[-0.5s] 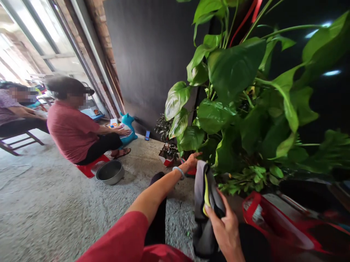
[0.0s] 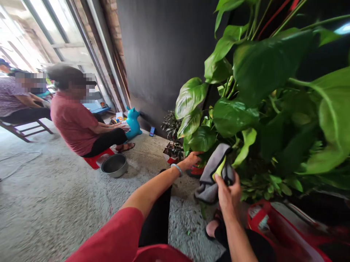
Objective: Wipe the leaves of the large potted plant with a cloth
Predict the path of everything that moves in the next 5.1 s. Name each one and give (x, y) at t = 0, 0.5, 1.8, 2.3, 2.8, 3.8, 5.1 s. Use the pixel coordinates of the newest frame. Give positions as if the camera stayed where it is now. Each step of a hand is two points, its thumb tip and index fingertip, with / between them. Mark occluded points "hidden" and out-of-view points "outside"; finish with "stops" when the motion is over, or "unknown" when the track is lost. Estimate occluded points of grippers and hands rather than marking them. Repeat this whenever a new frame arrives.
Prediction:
gray and yellow cloth: (216, 174) (212, 184) (225, 184) (221, 192) (201, 179) (196, 179) (195, 188)
right hand: (215, 173)/(222, 168) (213, 178)/(222, 170) (225, 183)/(235, 179) (223, 188)/(231, 187) (201, 175)/(207, 174) (195, 176)/(202, 171) (194, 180)/(203, 178)

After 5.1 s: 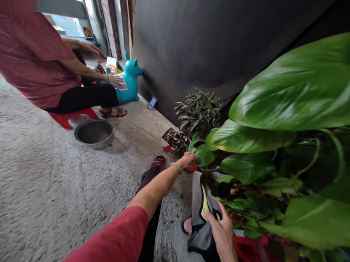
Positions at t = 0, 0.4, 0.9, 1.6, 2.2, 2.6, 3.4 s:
gray and yellow cloth: (203, 212) (196, 197) (208, 168) (196, 185) (270, 196) outside hidden
left hand: (200, 156)/(197, 157) (193, 154)/(195, 150) (193, 155)/(197, 149) (188, 161)/(189, 159) (222, 112)/(235, 122) (244, 90)/(248, 99) (256, 126)/(248, 127)
right hand: (207, 206)/(212, 197) (201, 189)/(202, 180) (209, 168)/(213, 161) (200, 182)/(202, 173) (290, 198)/(282, 162) outside unknown

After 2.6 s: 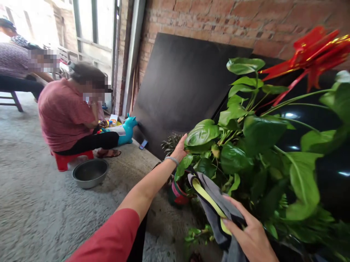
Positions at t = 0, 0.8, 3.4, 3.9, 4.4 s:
gray and yellow cloth: (217, 211) (244, 157) (234, 184) (227, 227) (221, 231)
left hand: (188, 134)/(192, 137) (195, 147)/(194, 148) (196, 174)/(195, 174) (198, 190)/(198, 186) (199, 189)/(202, 182)
right hand: (225, 215)/(221, 197) (245, 157)/(242, 137) (238, 195)/(238, 179) (236, 224)/(234, 209) (229, 220)/(228, 208)

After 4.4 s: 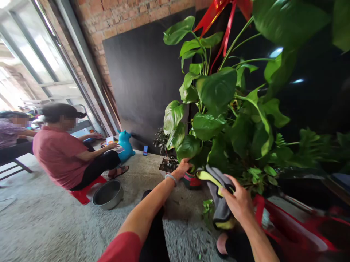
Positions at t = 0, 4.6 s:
gray and yellow cloth: (219, 193) (239, 185)
left hand: (195, 166)/(197, 159) (213, 180)/(210, 162)
right hand: (222, 180)/(221, 170) (242, 182)/(248, 174)

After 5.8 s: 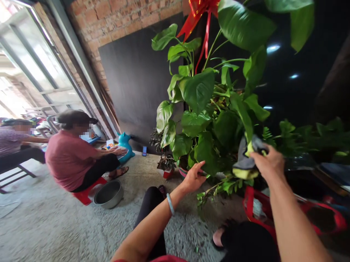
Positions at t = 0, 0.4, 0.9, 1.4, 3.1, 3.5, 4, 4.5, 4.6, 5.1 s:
gray and yellow cloth: (248, 158) (245, 176) (213, 217) (198, 172) (203, 210) (218, 215) (238, 179) (226, 199) (226, 191) (201, 222)
left hand: (204, 180)/(206, 163) (206, 183)/(209, 166) (196, 181)/(204, 179) (192, 167)/(195, 157) (183, 169)/(184, 161) (188, 190)/(189, 184) (208, 203)/(206, 190) unknown
right hand: (250, 151)/(256, 146) (245, 174)/(253, 165) (215, 211)/(216, 203) (199, 170)/(202, 165) (206, 205)/(207, 201) (221, 203)/(222, 199) (237, 177)/(241, 168) (225, 198)/(226, 188) (225, 194)/(230, 187) (204, 220)/(208, 212)

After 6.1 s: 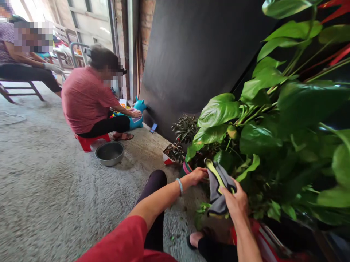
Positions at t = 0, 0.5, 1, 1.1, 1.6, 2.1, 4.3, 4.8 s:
gray and yellow cloth: (219, 187) (208, 158) (207, 164) (202, 179) (204, 187) (198, 158) (230, 192) (228, 186)
left hand: (209, 176)/(210, 172) (199, 149)/(195, 149) (200, 160)/(196, 160) (198, 159)/(195, 159) (192, 161)/(191, 158) (191, 155)/(190, 156) (214, 186)/(219, 182) unknown
right hand: (222, 182)/(229, 176) (209, 160)/(216, 154) (207, 166)/(215, 162) (205, 173)/(211, 170) (204, 179)/(211, 179) (199, 159)/(202, 154) (231, 189)/(239, 192) (225, 191)/(232, 191)

